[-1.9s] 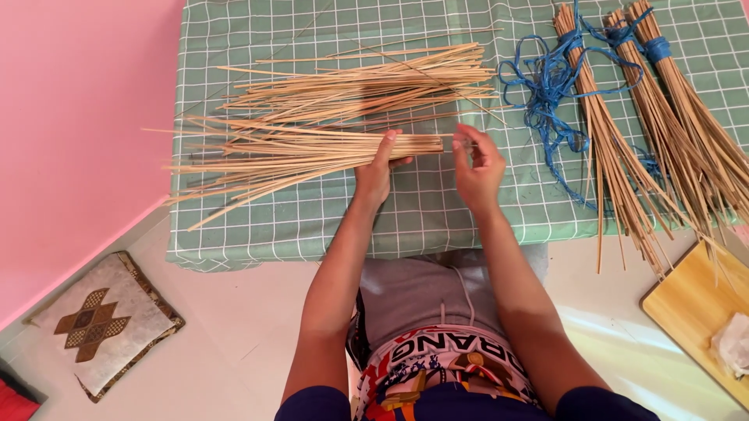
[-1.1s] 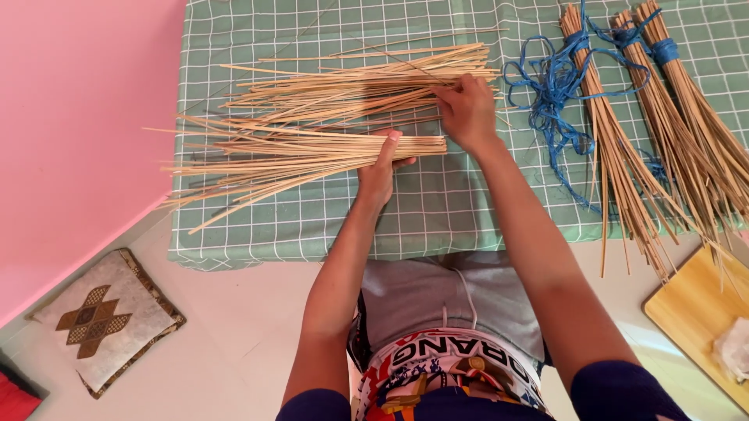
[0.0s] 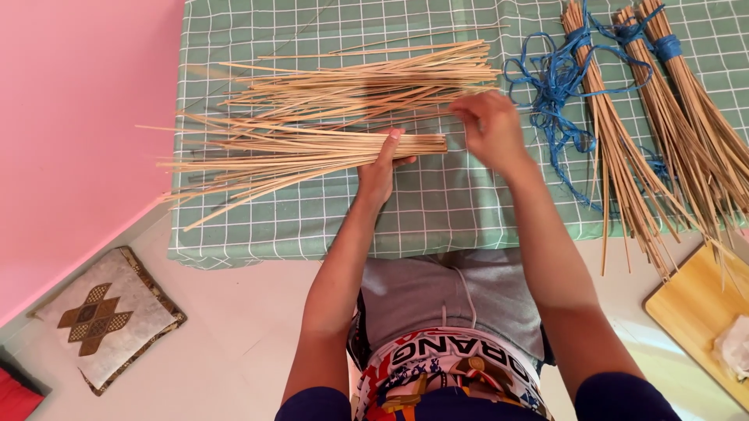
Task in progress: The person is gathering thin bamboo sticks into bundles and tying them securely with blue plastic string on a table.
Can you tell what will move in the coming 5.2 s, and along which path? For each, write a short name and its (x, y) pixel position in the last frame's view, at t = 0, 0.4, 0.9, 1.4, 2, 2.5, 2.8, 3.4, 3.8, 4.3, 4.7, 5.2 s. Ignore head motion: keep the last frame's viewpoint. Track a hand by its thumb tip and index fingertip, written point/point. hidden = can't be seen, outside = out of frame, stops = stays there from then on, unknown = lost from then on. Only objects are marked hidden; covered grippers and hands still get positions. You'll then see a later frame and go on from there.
few thin bamboo sticks: hidden hidden hidden hidden hidden (393, 108) (405, 115) (333, 137) hidden hidden hidden hidden
single thin bamboo stick: (380, 113) (325, 131) hidden hidden hidden hidden hidden hidden hidden hidden hidden hidden
right hand: (454, 111)/(448, 111) (423, 135)/(414, 133) (453, 162)/(496, 124) (454, 167)/(482, 127) (472, 104)/(470, 90) (511, 100)/(502, 96) (532, 107)/(523, 101) (446, 133)/(439, 129) (462, 139)/(486, 112) (478, 134)/(486, 133) (473, 137)/(479, 137) (454, 142)/(462, 137)

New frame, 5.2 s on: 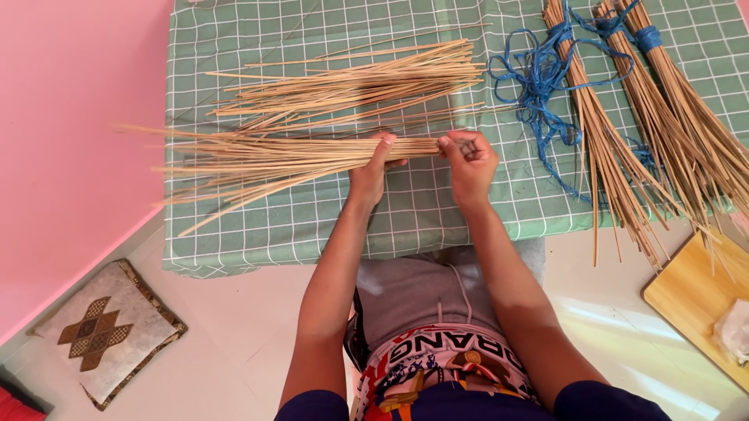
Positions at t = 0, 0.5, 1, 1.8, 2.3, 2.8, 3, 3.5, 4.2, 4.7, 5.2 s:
bundle of thin bamboo sticks: (317, 156) (315, 154) (314, 152) (314, 152) (313, 151) (309, 153) (309, 153) (310, 154) (307, 161) (317, 157) (329, 142)
blue plastic string: hidden hidden (527, 75) (438, 84) (441, 80) (434, 84) (437, 85) (435, 93) (464, 86) (463, 89) (429, 113)
left hand: (390, 136)/(391, 135) (388, 135)/(388, 134) (385, 137)/(386, 131) (384, 136)/(384, 130) (383, 135)/(383, 129) (385, 135)/(384, 134) (385, 135)/(384, 134) (386, 135)/(386, 135) (378, 135)/(379, 133) (391, 141)/(392, 142) (417, 153)/(418, 152)
right hand: (442, 138)/(449, 133) (440, 135)/(441, 133) (532, 91)/(539, 89) (509, 58)/(511, 48) (523, 77)/(533, 63) (447, 103)/(450, 100) (446, 101)/(453, 81) (437, 111)/(447, 98) (475, 81)/(469, 82) (472, 84)/(463, 82) (434, 123)/(427, 116)

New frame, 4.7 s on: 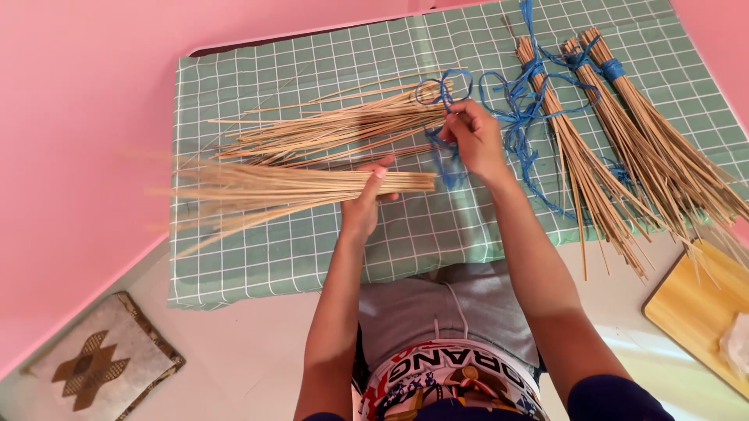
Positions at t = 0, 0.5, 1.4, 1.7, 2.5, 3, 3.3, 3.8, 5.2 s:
bundle of thin bamboo sticks: (311, 187) (323, 172) (304, 196) (308, 195) (296, 195) (256, 194) (253, 189) (278, 192) (329, 178)
blue plastic string: (442, 123) (412, 145) (376, 180) (379, 173) (433, 138) (420, 145) stops
left hand: (381, 170)/(381, 170) (405, 180)/(406, 179) (380, 203)/(385, 200) (384, 205)/(388, 202) (364, 185)/(367, 185) (325, 184)/(327, 184) (322, 179)/(324, 179) (351, 184)/(352, 183) (400, 160)/(406, 158)
right hand: (451, 117)/(444, 115) (419, 152)/(412, 146) (380, 216)/(374, 191) (376, 232)/(367, 186) (450, 163)/(460, 145) (450, 171)/(454, 160) (448, 172)/(453, 160) (409, 163)/(415, 138) (433, 183)/(428, 178)

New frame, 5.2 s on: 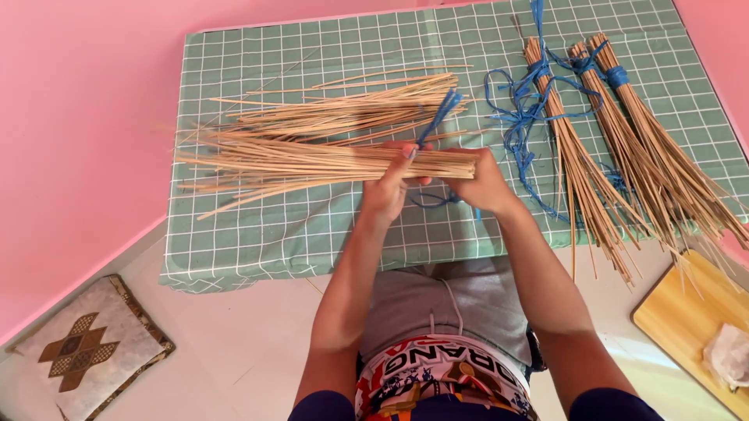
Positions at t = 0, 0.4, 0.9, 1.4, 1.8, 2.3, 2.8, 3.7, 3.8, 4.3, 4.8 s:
bundle of thin bamboo sticks: (334, 164) (312, 157) (326, 155) (327, 154) (331, 159) (339, 161) (328, 158) (323, 157) (320, 163) (315, 167) (332, 159)
blue plastic string: (426, 138) (415, 153) (426, 156) (428, 158) (432, 158) (436, 161) (431, 166) (426, 153) (426, 159) (420, 160) (434, 183)
left hand: (407, 149)/(413, 147) (373, 125)/(373, 125) (397, 127)/(398, 127) (400, 126)/(401, 124) (408, 142)/(408, 146) (409, 146)/(412, 149) (416, 152)/(418, 153) (399, 137)/(403, 139) (409, 144)/(407, 146) (400, 146)/(401, 146) (416, 167)/(415, 162)
right hand: (438, 175)/(434, 169) (487, 186)/(458, 178) (432, 178)/(440, 151) (435, 157)/(429, 159) (457, 149)/(454, 153) (438, 159)/(435, 143) (443, 166)/(445, 167) (429, 206)/(422, 204) (444, 198)/(432, 200) (477, 165)/(470, 181) (467, 115)/(459, 114)

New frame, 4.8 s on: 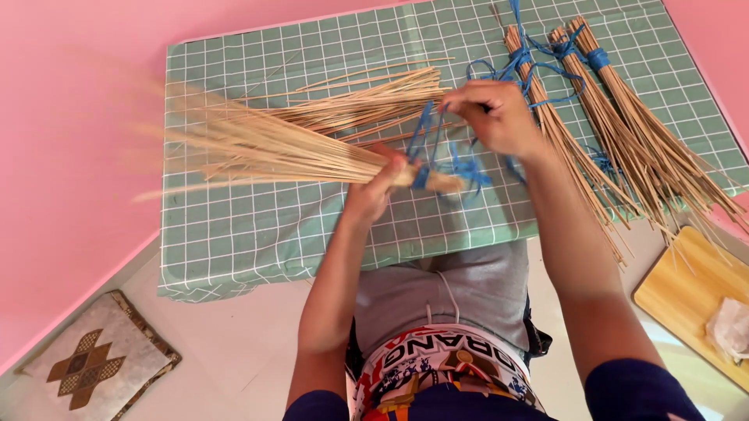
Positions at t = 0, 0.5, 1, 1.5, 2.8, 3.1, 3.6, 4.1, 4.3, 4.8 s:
bundle of thin bamboo sticks: (318, 158) (300, 153) (318, 162) (302, 177) (306, 184) (316, 180) (309, 177) (325, 187) (311, 200) (310, 192)
blue plastic string: (421, 175) (400, 144) (413, 166) (404, 174) (398, 137) (422, 168) (404, 156) (427, 206) (413, 187) (403, 180)
left hand: (402, 160)/(401, 157) (382, 130)/(377, 130) (386, 153)/(385, 150) (383, 163)/(379, 167) (375, 132)/(376, 148) (400, 155)/(397, 168) (380, 143)/(377, 158) (412, 185)/(405, 200) (396, 174)/(392, 189) (386, 165)/(385, 179)
right hand: (450, 107)/(441, 105) (430, 172)/(413, 164) (433, 154)/(418, 149) (446, 142)/(433, 145) (408, 197)/(398, 188) (439, 130)/(436, 134) (416, 210)/(396, 207) (442, 161)/(437, 160) (427, 185)/(418, 184) (412, 195)/(417, 199)

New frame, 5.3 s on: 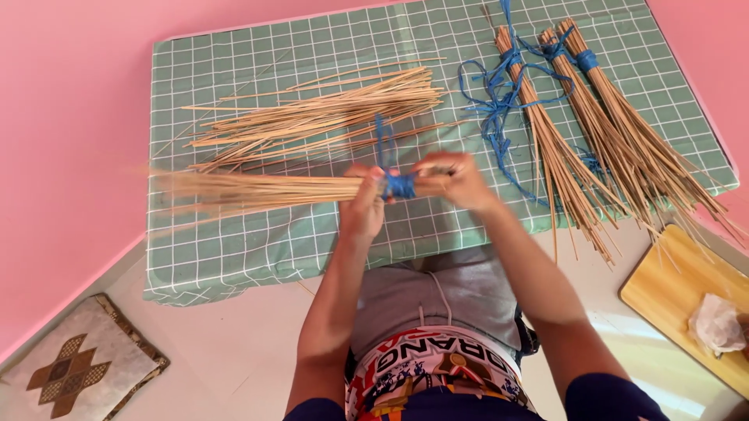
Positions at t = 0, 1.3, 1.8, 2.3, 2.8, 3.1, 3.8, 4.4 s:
bundle of thin bamboo sticks: (304, 189) (319, 192) (317, 199) (311, 193) (311, 186) (310, 188) (302, 199) (302, 196)
blue plastic string: (400, 186) (424, 185) (425, 184) (418, 189) (413, 191) (411, 191) (403, 187) (403, 185)
left hand: (377, 171)/(375, 178) (407, 172)/(406, 164) (416, 186)/(411, 181) (409, 183)/(404, 179) (407, 179)/(395, 169) (404, 178)/(395, 174) (389, 181)/(390, 172) (397, 184)/(386, 170)
right hand: (418, 176)/(420, 181) (442, 153)/(457, 132) (421, 167)/(421, 158) (413, 173)/(413, 177) (412, 175)/(405, 177) (409, 178)/(404, 178) (394, 168)/(398, 167) (392, 174)/(399, 174)

